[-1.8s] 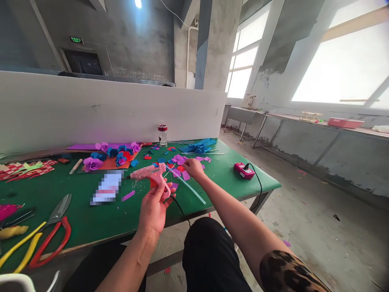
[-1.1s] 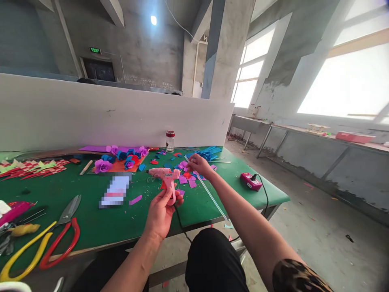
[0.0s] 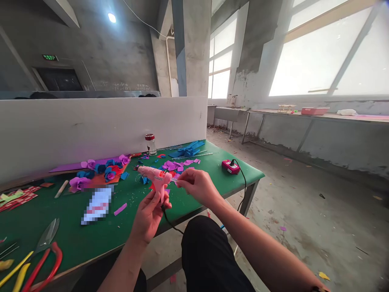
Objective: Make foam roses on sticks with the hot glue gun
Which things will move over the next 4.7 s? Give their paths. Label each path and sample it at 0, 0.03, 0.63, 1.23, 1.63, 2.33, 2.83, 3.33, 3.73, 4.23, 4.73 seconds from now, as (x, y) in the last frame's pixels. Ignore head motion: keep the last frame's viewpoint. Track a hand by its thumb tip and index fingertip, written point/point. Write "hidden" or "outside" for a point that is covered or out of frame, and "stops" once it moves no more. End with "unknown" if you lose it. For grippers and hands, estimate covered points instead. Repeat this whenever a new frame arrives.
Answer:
pink hot glue gun: (158, 178) (158, 178) (165, 182) (166, 183) (166, 182) (169, 185) (169, 185) (170, 184) (177, 182) (193, 172) (194, 162)
long translucent glue stick: (176, 180) (176, 180) (184, 185) (189, 188) (189, 188) (193, 192) (190, 195) (191, 201) (196, 197) (208, 184) (218, 173)
left hand: (161, 191)/(166, 189) (161, 192)/(166, 190) (169, 196)/(174, 200) (170, 197)/(174, 201) (170, 196)/(174, 201) (172, 200)/(175, 201) (171, 198)/(174, 200) (174, 200)/(172, 195) (180, 203)/(173, 198) (154, 202)/(154, 200) (145, 201)/(149, 203)
right hand: (178, 183)/(179, 185) (179, 184)/(180, 185) (182, 185)/(186, 184) (191, 190)/(190, 191) (191, 189)/(189, 191) (191, 194)/(195, 193) (188, 197)/(190, 194) (173, 199)/(167, 204) (177, 192)/(176, 195) (194, 174)/(192, 181) (196, 163)/(195, 170)

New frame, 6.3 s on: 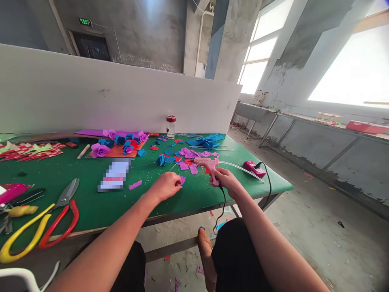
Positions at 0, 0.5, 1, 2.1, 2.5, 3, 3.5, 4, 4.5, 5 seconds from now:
pink hot glue gun: (209, 165) (211, 166) (206, 170) (199, 177) (198, 177) (199, 176) (202, 174) (199, 176) (198, 175) (199, 172)
long translucent glue stick: (243, 170) (246, 170) (239, 170) (238, 163) (239, 162) (242, 160) (252, 159) (248, 157) (251, 157) (257, 157)
left hand: (178, 185)/(179, 187) (172, 181)/(177, 188) (160, 186)/(179, 186) stops
right hand: (210, 168)/(210, 175) (211, 169)/(212, 176) (207, 173)/(207, 180) (203, 182)/(209, 190) (202, 181)/(206, 190) (203, 181)/(209, 189) (206, 179)/(209, 186) (204, 181)/(208, 188) (204, 180)/(207, 186) (206, 177)/(209, 182)

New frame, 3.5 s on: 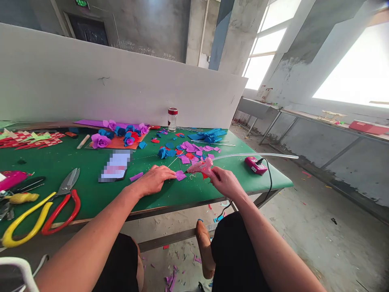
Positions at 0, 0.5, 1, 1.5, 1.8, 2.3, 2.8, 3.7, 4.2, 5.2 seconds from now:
long translucent glue stick: (255, 154) (251, 151) (255, 152) (261, 151) (267, 153) (260, 145) (248, 150) (262, 159) (252, 158) (257, 156)
right hand: (208, 172)/(210, 180) (206, 175)/(209, 182) (205, 173)/(209, 180) (208, 171)/(210, 176) (209, 169)/(210, 175) (203, 172)/(206, 178) (205, 171)/(204, 172) (203, 176)/(202, 168) (201, 177)/(203, 176) (203, 178)/(200, 174)

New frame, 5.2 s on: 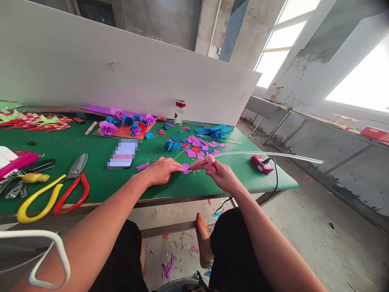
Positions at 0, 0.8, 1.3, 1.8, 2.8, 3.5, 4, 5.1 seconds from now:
pink hot glue gun: (205, 164) (206, 164) (205, 164) (209, 161) (206, 164) (207, 162) (220, 159) (226, 165)
long translucent glue stick: (267, 153) (268, 153) (269, 152) (290, 159) (262, 154) (267, 154) (257, 155) (271, 170)
right hand: (209, 172)/(206, 168) (209, 171)/(207, 162) (210, 172)/(207, 163) (212, 169)/(210, 160) (208, 172)/(207, 168) (209, 171)/(209, 167) (220, 166)/(222, 166) (225, 164)/(229, 166)

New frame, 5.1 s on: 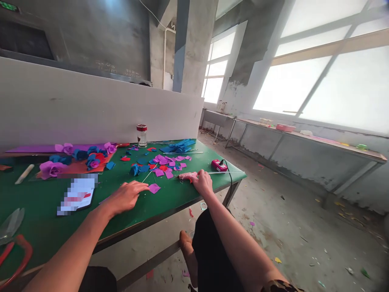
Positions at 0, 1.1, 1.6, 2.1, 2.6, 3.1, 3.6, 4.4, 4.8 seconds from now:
blue foam rose on a stick: (136, 170) (136, 170) (127, 154) (122, 169) (128, 165) (135, 165) (131, 170) (135, 171) (136, 173)
left hand: (134, 194)/(150, 191) (121, 177)/(124, 179) (128, 166)/(129, 168) (139, 178)/(138, 179) (142, 178)/(138, 178) (141, 174)/(138, 172) (140, 176)/(136, 174) (144, 177)/(141, 178) (142, 179)/(140, 180)
right hand: (190, 177)/(194, 177) (157, 174)/(157, 178) (158, 170)/(158, 173) (141, 178)/(138, 170) (136, 176)/(136, 168) (140, 173)/(141, 172) (137, 177)/(144, 174) (196, 178)/(200, 185) (195, 178)/(197, 180)

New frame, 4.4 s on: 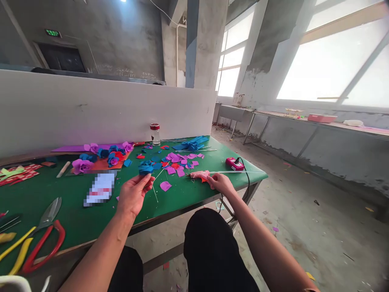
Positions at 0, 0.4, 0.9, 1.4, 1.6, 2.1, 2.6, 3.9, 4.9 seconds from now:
pink hot glue gun: (203, 176) (204, 171) (190, 167) (180, 169) (177, 172) (175, 171) (174, 172) (173, 172) (171, 174)
long translucent glue stick: (234, 172) (234, 171) (216, 177) (219, 182) (220, 179) (224, 184) (223, 186) (226, 192) (223, 193)
right hand: (209, 176)/(214, 183) (208, 175)/(210, 178) (187, 177)/(192, 174) (180, 176)/(183, 172) (177, 179)/(181, 175) (176, 181)/(179, 177) (175, 182)/(178, 179) (175, 182)/(178, 179) (173, 185)/(176, 181)

